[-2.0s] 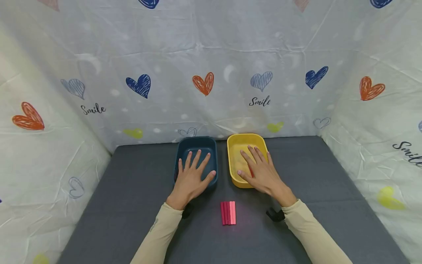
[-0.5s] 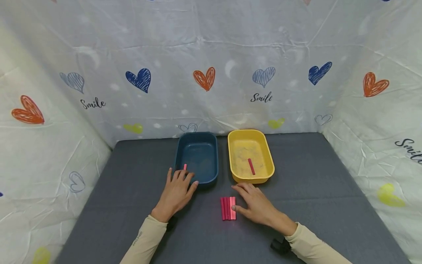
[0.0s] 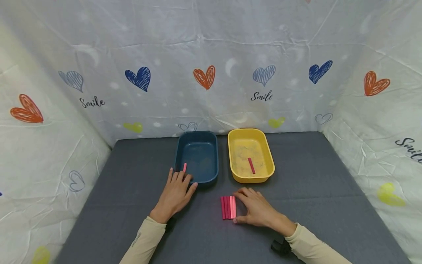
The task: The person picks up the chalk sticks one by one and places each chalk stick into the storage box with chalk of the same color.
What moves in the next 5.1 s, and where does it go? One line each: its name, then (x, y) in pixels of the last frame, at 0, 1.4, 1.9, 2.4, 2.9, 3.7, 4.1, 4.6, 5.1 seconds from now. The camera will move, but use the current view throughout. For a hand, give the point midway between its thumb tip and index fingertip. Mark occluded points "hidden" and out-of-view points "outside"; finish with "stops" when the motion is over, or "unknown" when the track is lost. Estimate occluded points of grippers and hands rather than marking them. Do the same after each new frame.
light pink chalk stick: (234, 208) (235, 190) (231, 178) (218, 166) (206, 156) (192, 155) (189, 157) (190, 160) (190, 164)
right hand: (220, 205) (221, 189) (218, 177) (205, 165) (194, 155) (180, 154) (178, 154) (177, 158) (178, 163)

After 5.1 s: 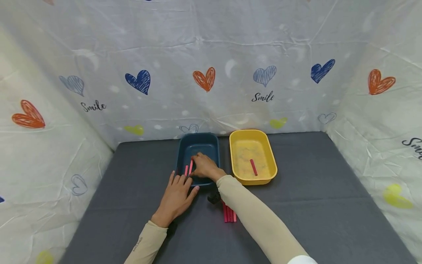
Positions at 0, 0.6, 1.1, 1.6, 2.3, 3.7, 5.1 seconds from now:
right hand: (179, 165) (178, 164) (178, 156) (185, 152) (199, 156) (219, 186) (221, 204)

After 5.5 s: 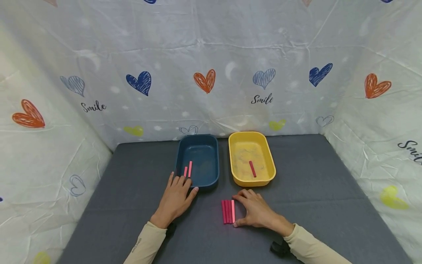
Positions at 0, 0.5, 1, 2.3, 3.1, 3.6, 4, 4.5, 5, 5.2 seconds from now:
light pink chalk stick: (233, 211) (233, 210) (234, 206) (223, 176) (210, 164) (203, 158) (198, 158) (194, 159) stops
right hand: (220, 208) (220, 208) (221, 203) (211, 176) (198, 163) (191, 157) (186, 157) (183, 157) (181, 158) (180, 158)

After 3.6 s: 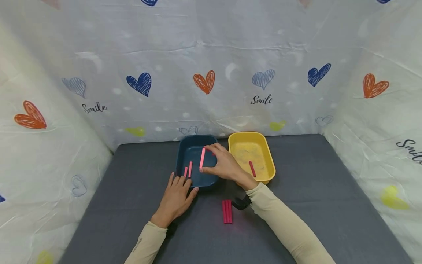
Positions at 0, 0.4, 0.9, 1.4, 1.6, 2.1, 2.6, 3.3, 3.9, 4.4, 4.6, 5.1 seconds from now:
light pink chalk stick: (202, 158) (198, 158) (194, 159) (192, 160) (192, 161) (191, 162) (192, 164) (193, 167) stops
right hand: (191, 158) (186, 157) (183, 157) (181, 158) (180, 159) (179, 160) (180, 162) (181, 166) (178, 161) (178, 156) (182, 154) (193, 152)

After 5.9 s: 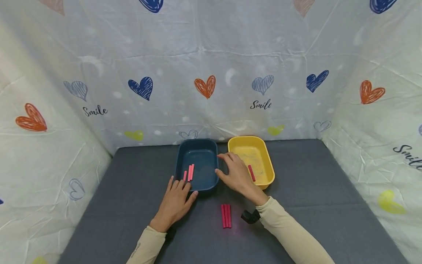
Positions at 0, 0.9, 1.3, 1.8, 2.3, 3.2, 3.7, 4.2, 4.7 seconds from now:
left hand: (182, 189) (182, 189) (182, 188) (182, 189) (182, 189) (182, 188) (184, 184) (195, 189) (205, 199)
right hand: (204, 162) (225, 167) (233, 171) (241, 177) (245, 183) (248, 185) stops

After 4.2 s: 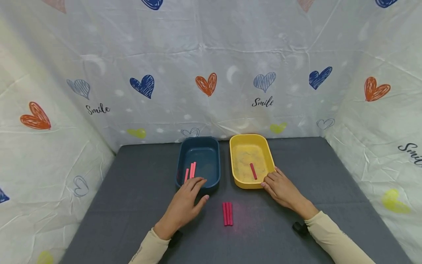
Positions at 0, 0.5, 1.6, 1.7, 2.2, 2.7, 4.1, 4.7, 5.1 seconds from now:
dark pink chalk stick: (225, 214) (225, 214) (225, 214) (225, 214) (225, 213) (225, 210) (233, 165) (239, 157) (240, 158)
left hand: (196, 187) (206, 196) (214, 212) (214, 212) (213, 211) (213, 207) (221, 164) (226, 157) (228, 158)

